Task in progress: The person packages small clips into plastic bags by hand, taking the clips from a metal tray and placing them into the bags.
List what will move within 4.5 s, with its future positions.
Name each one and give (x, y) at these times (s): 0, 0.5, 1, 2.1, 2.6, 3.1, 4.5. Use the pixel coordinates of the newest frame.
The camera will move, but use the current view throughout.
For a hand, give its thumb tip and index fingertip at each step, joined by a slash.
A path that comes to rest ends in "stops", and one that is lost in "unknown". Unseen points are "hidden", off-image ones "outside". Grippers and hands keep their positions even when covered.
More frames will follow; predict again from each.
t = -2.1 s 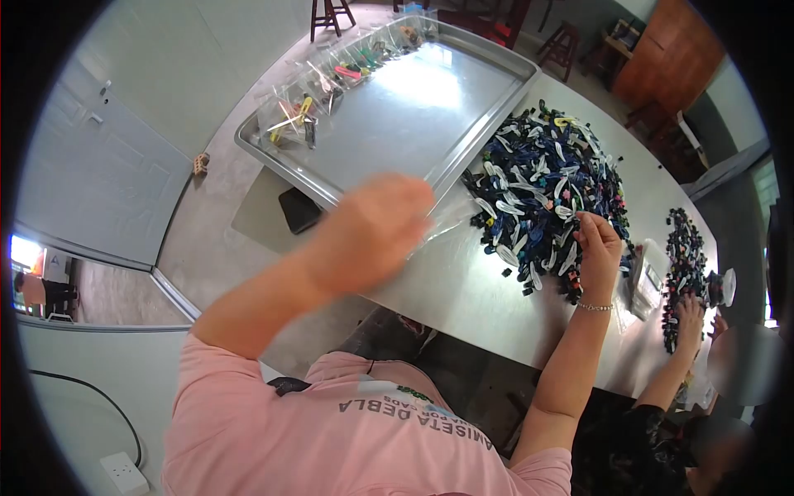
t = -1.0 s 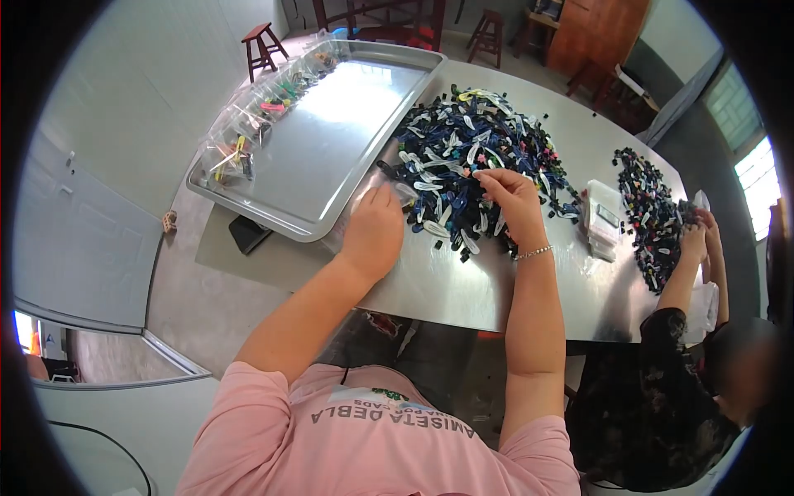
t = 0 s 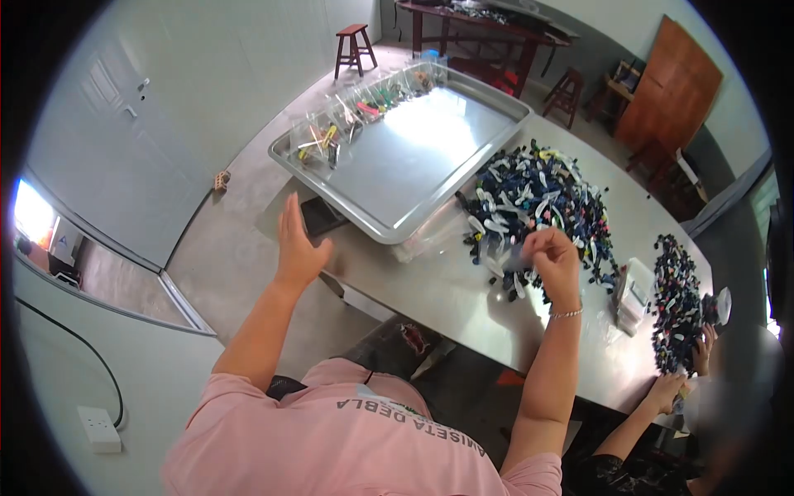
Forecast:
small clear plastic bag: (510, 257) (479, 240) (445, 223) (514, 268) (550, 284) (539, 277) (507, 238)
left hand: (326, 234)/(288, 192) (310, 166)/(306, 157) (308, 159)/(302, 148) (503, 262)/(507, 267) (542, 280)/(537, 280) (541, 271)/(536, 265) (506, 252)/(523, 234)
right hand: (536, 255)/(537, 250) (407, 249)/(405, 222) (376, 238)/(376, 221) (533, 287)/(535, 284) (557, 313)/(569, 299) (555, 275)/(560, 275) (513, 254)/(510, 231)

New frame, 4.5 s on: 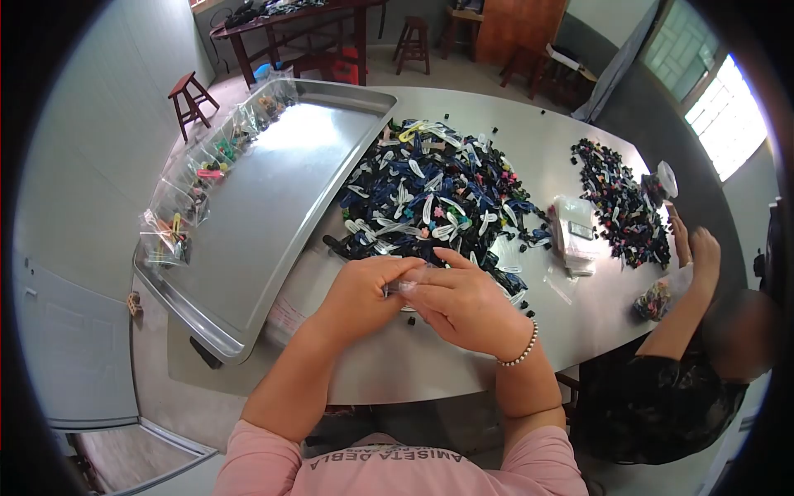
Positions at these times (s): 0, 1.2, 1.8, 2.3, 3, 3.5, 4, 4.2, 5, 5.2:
small clear plastic bag: (402, 285) (391, 294) (394, 246) (396, 247) (400, 254) (399, 255) (400, 257) (401, 262) (399, 243) (403, 248)
dark blue snap hair clips: hidden hidden hidden (465, 232) (460, 226) (458, 235) (453, 239) (425, 256) (382, 254) (383, 258)
small black clip: hidden hidden hidden hidden hidden hidden hidden hidden (469, 250) (447, 247)
left hand: (409, 296)/(420, 264) (404, 313)/(416, 277) (391, 272)/(379, 244) (392, 269)/(379, 246) (392, 275)/(383, 251) (393, 275)/(381, 247) (388, 271)/(379, 244) (394, 276)/(385, 245) (403, 264)/(390, 236) (401, 267)/(391, 236)
right hand: (417, 305)/(400, 285) (415, 322)/(395, 307) (485, 238)/(485, 224) (459, 246)/(466, 219) (480, 215)/(464, 204) (475, 215)/(459, 212) (449, 244)/(439, 229) (430, 267)/(420, 237) (465, 258)/(466, 243) (452, 258)/(456, 242)

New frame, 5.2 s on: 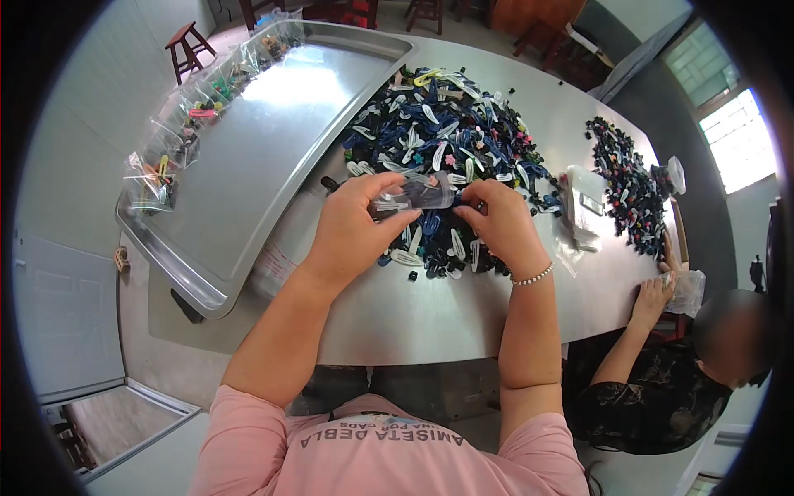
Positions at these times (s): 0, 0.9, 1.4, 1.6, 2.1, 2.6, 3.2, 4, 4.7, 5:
small clear plastic bag: (413, 193) (376, 161) (369, 157) (371, 157) (403, 171) (419, 208) (367, 176) (291, 178) (148, 186) (148, 186)
dark blue snap hair clips: (390, 203) (376, 204) (368, 204) (368, 205) (385, 209) (401, 213) (379, 218) (298, 186) hidden hidden
left hand: (410, 215)/(400, 179) (396, 181)/(407, 165) (377, 167)/(389, 166) (379, 168)/(389, 168) (401, 192)/(402, 180) (416, 226)/(411, 189) (358, 158)/(417, 177) (282, 164)/(284, 170) (182, 159)/(177, 148) (346, 274)/(330, 253)
right hand: (463, 211)/(468, 195) (477, 185)/(471, 175) (473, 200)/(472, 189) (466, 213)/(469, 204) (472, 208)/(482, 206) (459, 204)/(457, 192) (461, 191)/(453, 180) (444, 205)/(435, 198) (426, 215)/(424, 212) (425, 217)/(424, 213)

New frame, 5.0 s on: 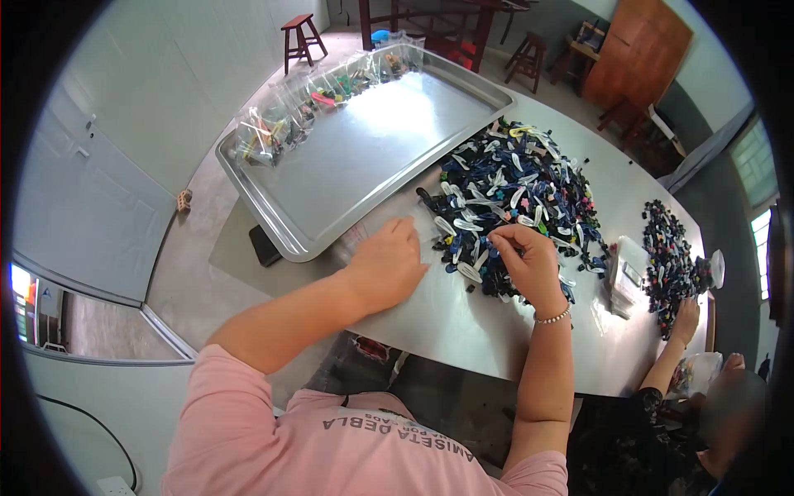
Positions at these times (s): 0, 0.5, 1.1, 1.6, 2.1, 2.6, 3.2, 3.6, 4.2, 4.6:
small clear plastic bag: hidden (427, 238) (519, 198) (494, 203) (501, 237) (494, 236) (485, 242) (477, 251) (477, 248) (498, 243)
left hand: (420, 265)/(413, 244) (406, 253)/(407, 250) (495, 212)/(482, 161) (487, 211)/(489, 216) (499, 241)/(499, 234) (491, 241)/(500, 225) (480, 249)/(502, 216) (476, 256)/(510, 225) (482, 261)/(501, 235) (487, 255)/(495, 227)
right hand: (497, 238)/(496, 236) (495, 243)/(496, 234) (529, 221)/(521, 217) (514, 225)/(533, 202) (509, 238)/(516, 236) (503, 253)/(504, 239) (488, 269)/(482, 236) (482, 283)/(475, 255) (490, 271)/(482, 250) (545, 256)/(545, 240)

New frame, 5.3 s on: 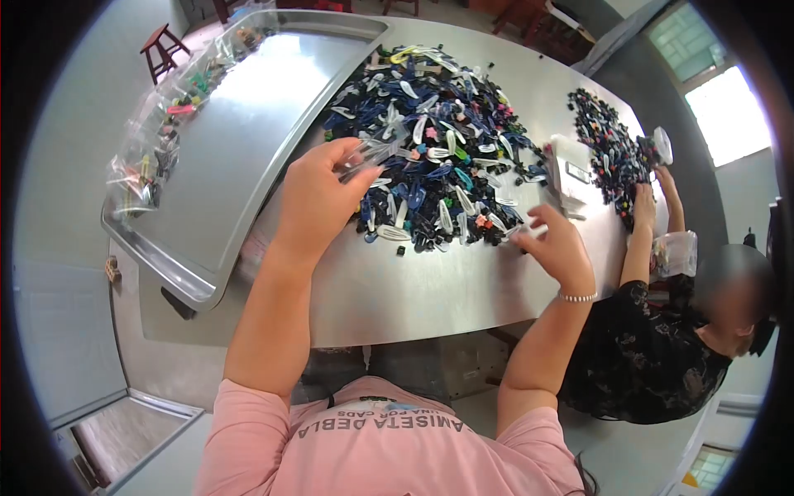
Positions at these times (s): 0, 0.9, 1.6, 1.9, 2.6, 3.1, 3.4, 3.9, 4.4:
small clear plastic bag: (375, 151) (379, 155) (388, 169) (393, 170) (397, 165) (354, 138) (394, 145) (248, 124) (147, 110)
white snap hair clips: (517, 229) (450, 126) (454, 143) (446, 141) (410, 160) (369, 171) (404, 194) (260, 138) hidden
left hand: (376, 172)/(360, 147) (373, 175)/(358, 154) (380, 184)/(370, 157) (379, 187)/(372, 153) (390, 188)/(377, 145) (350, 139)/(379, 138) (392, 156)/(408, 165) (237, 108)/(238, 105) (144, 102)/(127, 107)
right hand: (518, 236)/(533, 216) (443, 133)/(439, 125) (465, 127)/(441, 129) (457, 127)/(437, 124) (476, 127)/(456, 110) (439, 141)/(428, 128) (417, 157)/(408, 161) (433, 145)/(421, 144) (415, 157)/(408, 156)

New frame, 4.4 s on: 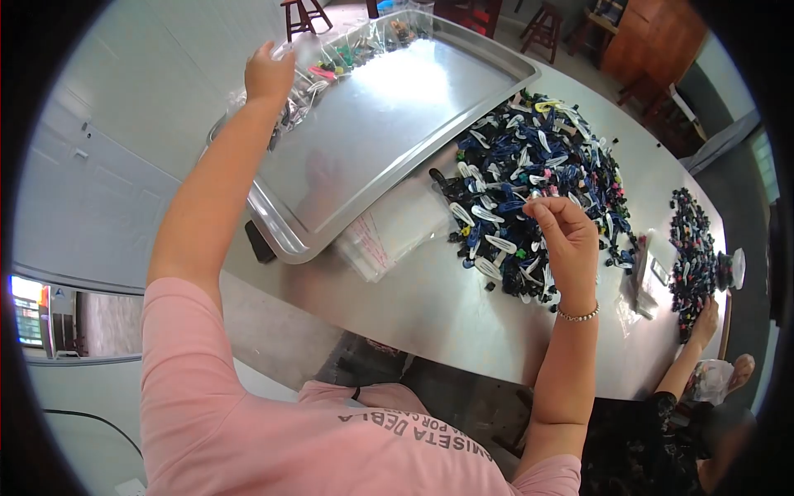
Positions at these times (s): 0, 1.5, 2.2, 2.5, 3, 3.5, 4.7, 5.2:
small clear plastic bag: hidden (452, 226) (455, 236) (521, 181) (519, 180) (517, 181) (574, 203) (547, 214)
small clear plastic bag: hidden hidden hidden (522, 185) (515, 225) (504, 229) (504, 213) (500, 206)
left hand: (291, 51)/(272, 48) (423, 241)/(420, 241) (416, 251)/(409, 248) (431, 265)/(426, 238) (523, 188)/(530, 186) (517, 210)/(518, 203) (504, 199)/(504, 187) (508, 195)/(507, 157)
right hand: (538, 208)/(531, 204) (478, 258)/(482, 234) (498, 243)/(501, 245) (552, 210)/(551, 210) (541, 214)/(540, 212) (559, 208)/(578, 185) (597, 199)/(592, 192) (573, 203)/(568, 196)

